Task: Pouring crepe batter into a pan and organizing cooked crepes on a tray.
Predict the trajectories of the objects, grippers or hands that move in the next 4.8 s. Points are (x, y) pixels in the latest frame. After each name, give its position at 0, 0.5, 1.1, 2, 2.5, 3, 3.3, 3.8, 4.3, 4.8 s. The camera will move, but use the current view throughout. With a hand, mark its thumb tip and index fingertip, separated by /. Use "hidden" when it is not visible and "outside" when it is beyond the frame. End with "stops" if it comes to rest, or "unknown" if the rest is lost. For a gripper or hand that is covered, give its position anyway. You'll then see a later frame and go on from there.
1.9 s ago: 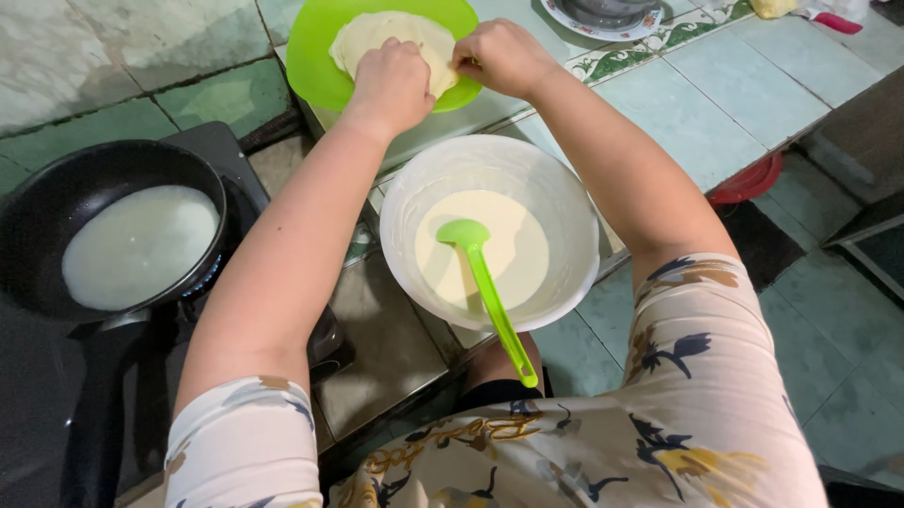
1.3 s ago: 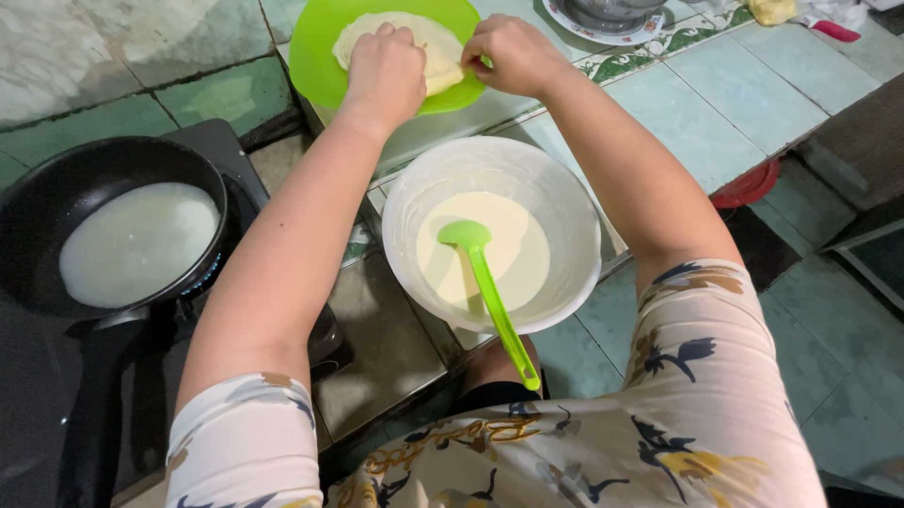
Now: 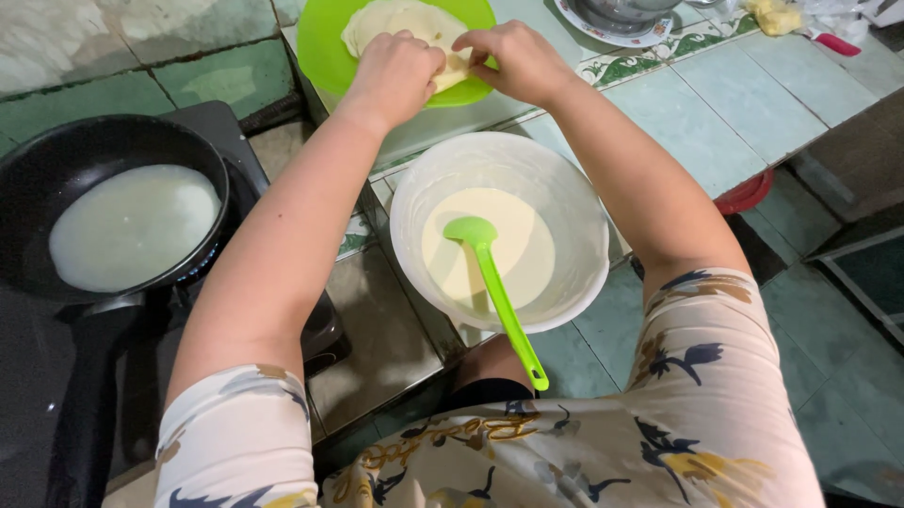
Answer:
left hand: (432, 82)/(432, 75) (428, 63)/(432, 62) (333, 92)/(327, 66) (372, 177)/(364, 169) (352, 121)/(348, 120) (382, 160)/(381, 156) (386, 164)/(386, 160) (386, 166)/(388, 163) (382, 167)/(386, 162) (379, 103)/(369, 90)
right hand: (478, 71)/(457, 49) (466, 81)/(442, 52) (574, 48)/(576, 26) (625, 193)/(623, 183) (618, 195)/(615, 185) (612, 195)/(607, 190) (612, 194)/(603, 192) stops

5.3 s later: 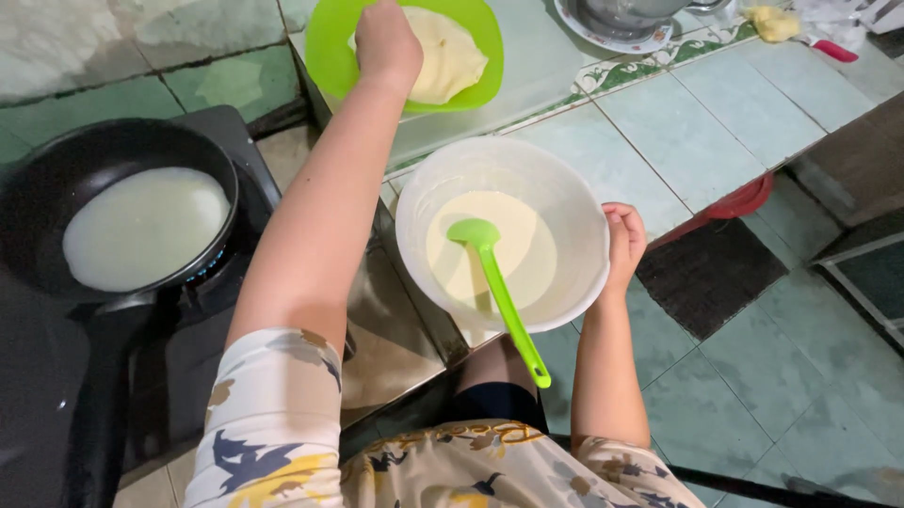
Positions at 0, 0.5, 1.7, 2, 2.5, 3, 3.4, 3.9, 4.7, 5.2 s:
thin cooked crepe: (431, 54) (427, 55) (435, 54) (429, 56) (433, 45) (440, 39) (444, 32) (443, 6) (428, 52) (419, 36)
left hand: (396, 29)/(398, 22) (392, 17)/(389, 13) (422, 29)/(415, 25) (415, 35)/(407, 22) (408, 35)/(407, 22) (416, 36)/(406, 27) (415, 16)/(407, 10) outside (400, 20)/(408, 2) (425, 73)/(423, 63)
right hand: (615, 212)/(602, 213) (614, 217)/(600, 218) (470, 30)/outside (447, 33)/(442, 18) (460, 5)/outside (474, 12)/(467, 9) (479, 8)/(470, 5) outside (459, 30)/(441, 16) (467, 75)/(460, 62)

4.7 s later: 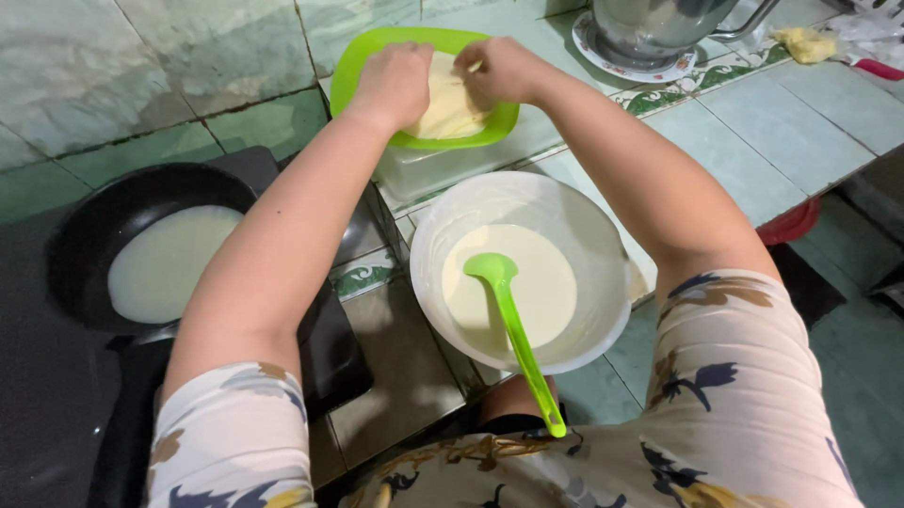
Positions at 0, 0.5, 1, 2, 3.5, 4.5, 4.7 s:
thin cooked crepe: (446, 99) (438, 85) (430, 89) (429, 88) (440, 102) stops
left hand: (420, 71)/(427, 54) (444, 117)/(442, 108) (460, 127)/(459, 122) (462, 123)/(461, 112) (415, 58)/(404, 51) (446, 57)/(438, 45) (436, 70)/(432, 50)
right hand: (476, 75)/(459, 64) (484, 117)/(478, 104) (492, 123)/(485, 117) (481, 124)/(479, 118) (463, 63)/(469, 64) (467, 76)/(455, 45) (468, 75)/(457, 47)

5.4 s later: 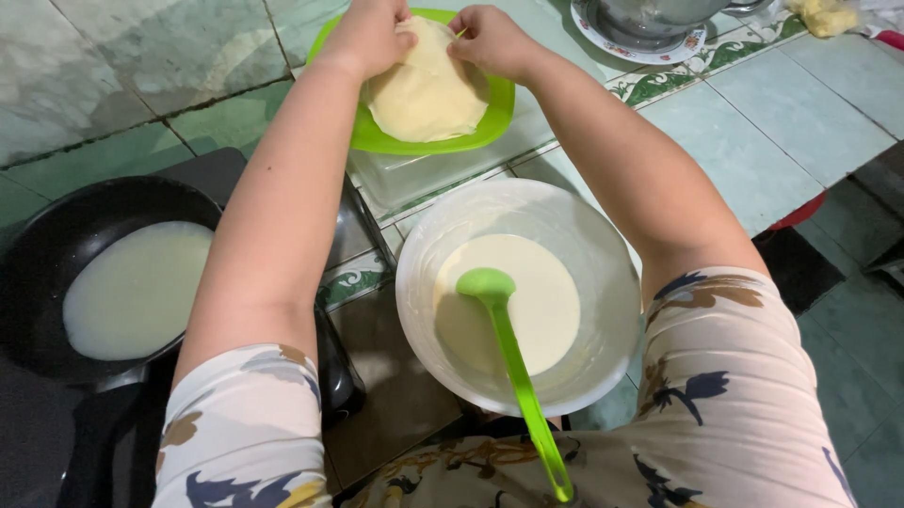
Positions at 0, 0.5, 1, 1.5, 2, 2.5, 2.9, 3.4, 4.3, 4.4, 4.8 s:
thin cooked crepe: (427, 83) (421, 90) (424, 91) (430, 92) (427, 93) (427, 91) (416, 83) (374, 139) stops
left hand: (414, 41)/(404, 24) (381, 60)/(371, 55) (391, 75)/(373, 74) (380, 80)/(374, 69) (391, 65)/(377, 55) (382, 52)/(370, 33) (373, 50)/(366, 35) (287, 172)/(272, 160) (119, 454)/(130, 424) (131, 440)/(150, 403) (175, 414)/(233, 380)
right hand: (450, 49)/(449, 38) (428, 50)/(416, 33) (415, 63)/(405, 55) (416, 66)/(399, 43) (417, 65)/(400, 46) (419, 67)/(404, 50) (439, 76)/(420, 67) (545, 129)/(516, 111) (660, 275)/(656, 248) (644, 298)/(630, 264) (590, 335)/(582, 293)

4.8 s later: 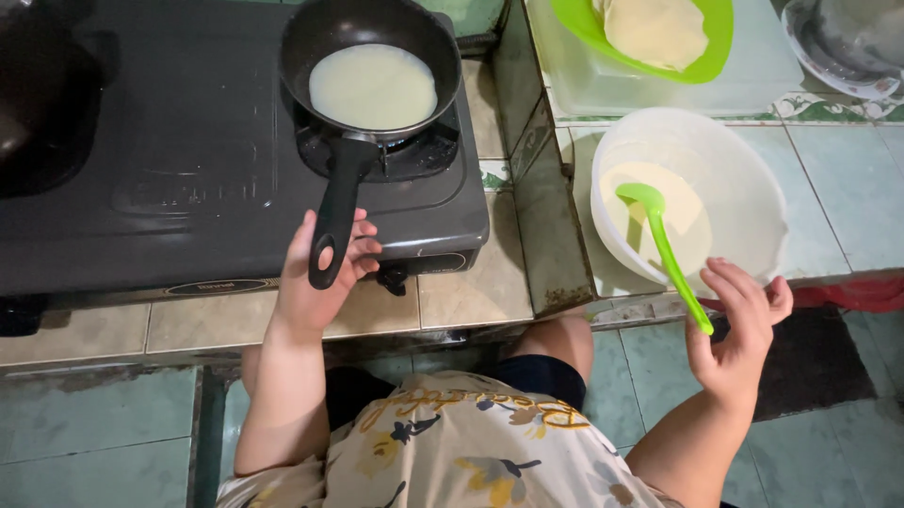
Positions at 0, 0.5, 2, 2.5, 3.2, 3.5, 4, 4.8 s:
black frying pan: (370, 63) (370, 63) (370, 63) (378, 71) (382, 71) (382, 75) stops
green plastic ladle: (664, 247) (688, 244) (701, 269) stops
left hand: (308, 214)/(359, 214) (294, 239)/(357, 240) (333, 194)/(375, 191) (346, 189)/(372, 188) (348, 194)/(369, 195) (353, 215)/(369, 216) (369, 244)/(379, 242) (370, 243)/(379, 242)
right hand: (691, 319)/(707, 277) (684, 299)/(687, 277) (739, 317)/(719, 289) (738, 311)/(719, 285) (732, 309)/(717, 284) (735, 313)/(720, 286) stops

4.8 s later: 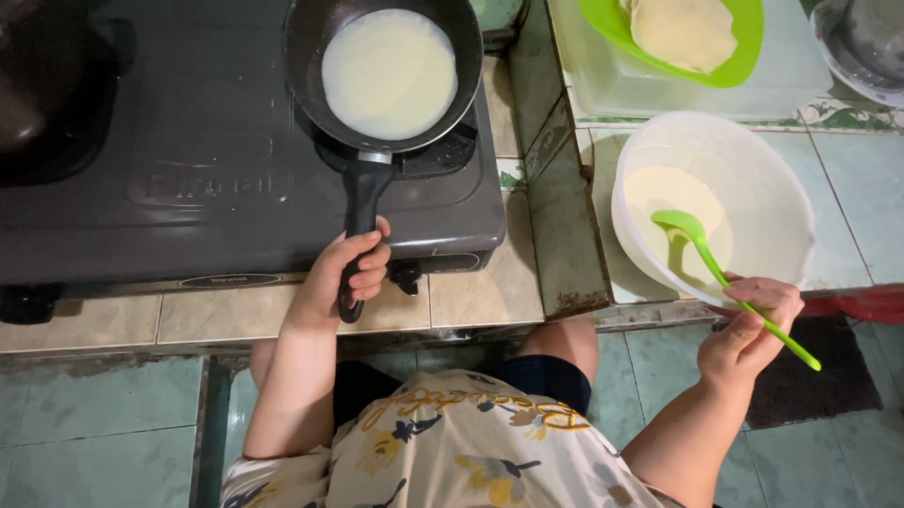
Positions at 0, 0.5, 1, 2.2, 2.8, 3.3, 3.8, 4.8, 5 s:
right hand: (754, 322)/(732, 294) (752, 319)/(735, 292) (749, 313)/(734, 285) (755, 293)/(730, 274) (751, 290)/(730, 274) stops

